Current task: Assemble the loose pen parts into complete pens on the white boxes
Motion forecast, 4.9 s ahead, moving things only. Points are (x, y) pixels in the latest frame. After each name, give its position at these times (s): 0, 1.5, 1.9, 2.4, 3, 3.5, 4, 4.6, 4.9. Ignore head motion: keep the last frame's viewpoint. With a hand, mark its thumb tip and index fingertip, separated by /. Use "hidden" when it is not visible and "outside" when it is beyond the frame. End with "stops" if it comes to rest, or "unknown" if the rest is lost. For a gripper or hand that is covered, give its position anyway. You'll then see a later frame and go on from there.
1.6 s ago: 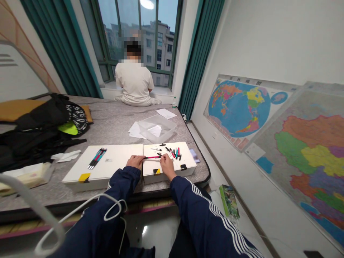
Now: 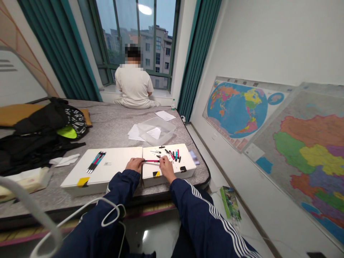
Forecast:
right hand: (161, 159)/(160, 162) (161, 161)/(161, 161) (162, 159)/(162, 161) (164, 157)/(165, 160) (163, 158)/(163, 161) (163, 158)/(161, 158) (161, 160)/(158, 157) (158, 162)/(162, 153) (160, 161)/(165, 152)

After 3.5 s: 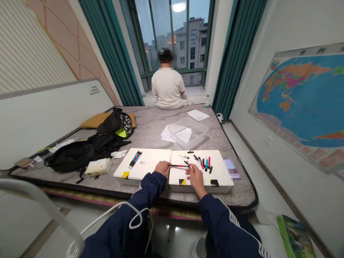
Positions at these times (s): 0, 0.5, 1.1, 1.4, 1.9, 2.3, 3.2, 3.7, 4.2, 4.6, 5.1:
red pen: (180, 166) (178, 168) (180, 166) (181, 163) (148, 158) (139, 161) stops
thin white pen tube: (183, 156) (183, 156) (183, 156) (183, 156) (183, 156) (183, 156) (183, 156) (183, 156) (183, 156) (169, 162) (164, 162)
left hand: (171, 167)/(171, 166) (171, 166)/(172, 165) (172, 167)/(172, 166) (170, 166)/(171, 164) (143, 168)/(142, 168) (138, 169)/(134, 166) (168, 165)/(167, 169) (167, 164)/(166, 168) (166, 165)/(166, 169) (167, 165)/(167, 165) (165, 163)/(164, 165)
right hand: (191, 167)/(188, 166) (188, 168)/(185, 164) (186, 170)/(190, 160) (187, 169)/(194, 159) (187, 168)/(186, 171) (188, 167)/(187, 172) (187, 170)/(186, 173) (189, 159)/(189, 157) (187, 158)/(187, 158) (174, 164)/(173, 164) (176, 173)/(176, 172)

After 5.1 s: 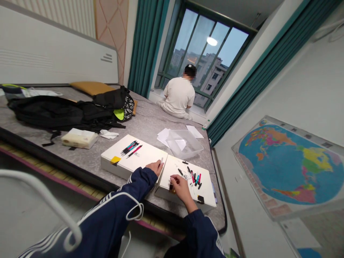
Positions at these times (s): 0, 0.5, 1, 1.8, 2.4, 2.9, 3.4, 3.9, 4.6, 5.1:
black pen grip: hidden hidden hidden hidden hidden hidden hidden hidden (188, 167) (169, 169)
right hand: (173, 178)/(171, 177) (198, 180)/(198, 177) (193, 179)/(190, 178) (196, 173)/(195, 172) (191, 168)/(192, 171) (190, 167)/(190, 168) (165, 165)/(165, 166) (174, 166)/(172, 165) (189, 168)/(188, 168) (168, 169)/(167, 168)

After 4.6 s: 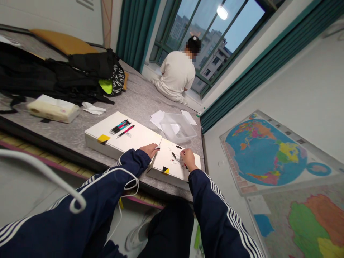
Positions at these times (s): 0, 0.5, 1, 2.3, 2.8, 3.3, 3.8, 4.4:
black pen grip: (182, 152) (163, 152) (165, 153) (161, 153) stops
right hand: (183, 152)/(182, 153) (163, 152)/(162, 152) (164, 154)/(163, 152) (165, 153)/(162, 157) (164, 154)/(163, 155) (164, 154)/(162, 156) (164, 153)/(161, 157) (167, 152)/(163, 157)

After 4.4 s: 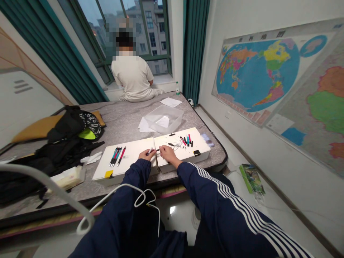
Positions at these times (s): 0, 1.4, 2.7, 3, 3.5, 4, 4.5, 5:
thin white pen tube: (151, 150) (145, 148) (143, 149) (145, 149) stops
black pen grip: (157, 150) (148, 147) stops
left hand: (156, 152)/(155, 151) (148, 148)/(149, 148) (146, 149)/(148, 150) (148, 149)/(149, 150) stops
right hand: (160, 148)/(160, 153) (158, 149)/(160, 155) (180, 142)/(181, 143) (176, 147)/(175, 147) (173, 150)/(172, 150) (167, 146)/(167, 146) (163, 152)/(162, 153) (178, 142)/(178, 142)

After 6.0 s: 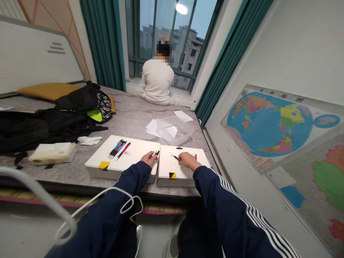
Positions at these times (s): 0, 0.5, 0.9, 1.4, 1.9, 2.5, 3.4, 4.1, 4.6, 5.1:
right hand: (181, 162)/(179, 162) (170, 152)/(170, 152) (161, 151)/(161, 149) (161, 152)/(161, 152) (170, 150)/(170, 147) (183, 161)/(181, 161) (184, 154)/(183, 155) (172, 163)/(168, 160) (168, 164)/(168, 160) (174, 159)/(171, 160)

